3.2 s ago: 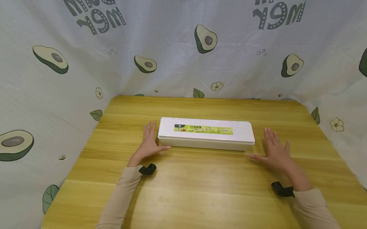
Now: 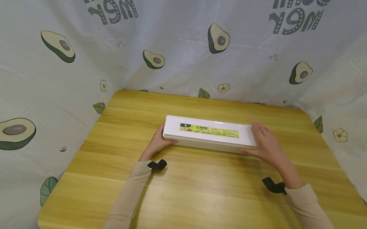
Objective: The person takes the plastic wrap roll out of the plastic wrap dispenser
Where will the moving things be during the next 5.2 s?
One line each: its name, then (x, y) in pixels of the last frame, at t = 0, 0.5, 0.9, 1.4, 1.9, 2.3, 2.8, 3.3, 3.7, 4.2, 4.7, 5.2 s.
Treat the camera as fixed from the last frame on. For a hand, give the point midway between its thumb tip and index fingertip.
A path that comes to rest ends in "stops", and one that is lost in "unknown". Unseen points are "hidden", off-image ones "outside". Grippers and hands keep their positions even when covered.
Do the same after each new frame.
right hand: (254, 137) (249, 135) (246, 135) (241, 134) (238, 134) (234, 133) (229, 132) (224, 131) (222, 131) (216, 131) (213, 130) (210, 131)

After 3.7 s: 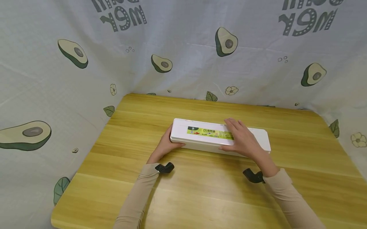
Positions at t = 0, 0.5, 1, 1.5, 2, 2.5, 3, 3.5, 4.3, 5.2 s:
white dispenser lid with green label: (219, 134) (219, 134) (219, 134) (220, 134) (220, 134) (221, 132) (226, 133) (234, 134) (245, 137) (261, 140)
right hand: (230, 135) (224, 135) (221, 134) (217, 134) (217, 135) (218, 134) (223, 134) (231, 134) (242, 136) (256, 139)

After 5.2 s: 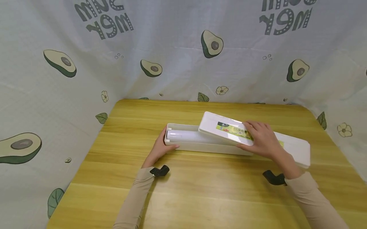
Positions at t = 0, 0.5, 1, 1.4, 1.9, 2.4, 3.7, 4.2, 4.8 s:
white dispenser lid with green label: (251, 136) (259, 137) (265, 139) (272, 141) (278, 142) (282, 143) (294, 143) (301, 142) (309, 143)
right hand: (247, 135) (254, 137) (260, 138) (267, 139) (272, 140) (276, 140) (291, 139) (301, 140) (312, 141)

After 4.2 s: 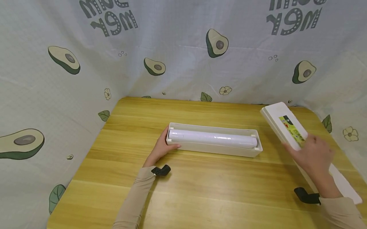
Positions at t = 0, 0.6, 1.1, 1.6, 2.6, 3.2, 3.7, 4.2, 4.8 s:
white dispenser lid with green label: (306, 146) (314, 146) (317, 146) (321, 149) (320, 154) stops
right hand: (305, 144) (316, 144) (321, 144) (326, 145) (323, 152) (322, 149) (313, 142) (305, 139) (297, 139)

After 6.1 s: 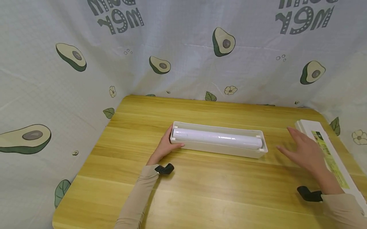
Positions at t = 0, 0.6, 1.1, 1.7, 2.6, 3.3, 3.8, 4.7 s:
right hand: (291, 137) (286, 136) (282, 134) (279, 134) (271, 133) (261, 134) (254, 136) (248, 138)

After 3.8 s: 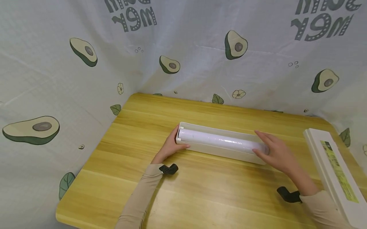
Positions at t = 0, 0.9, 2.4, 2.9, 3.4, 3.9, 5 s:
plastic wrap roll: (223, 141) (223, 141) (223, 141) (223, 141) (223, 140) (226, 138) (234, 139)
right hand: (261, 142) (255, 144) (243, 144) (245, 145) (246, 144) (251, 144) (259, 146)

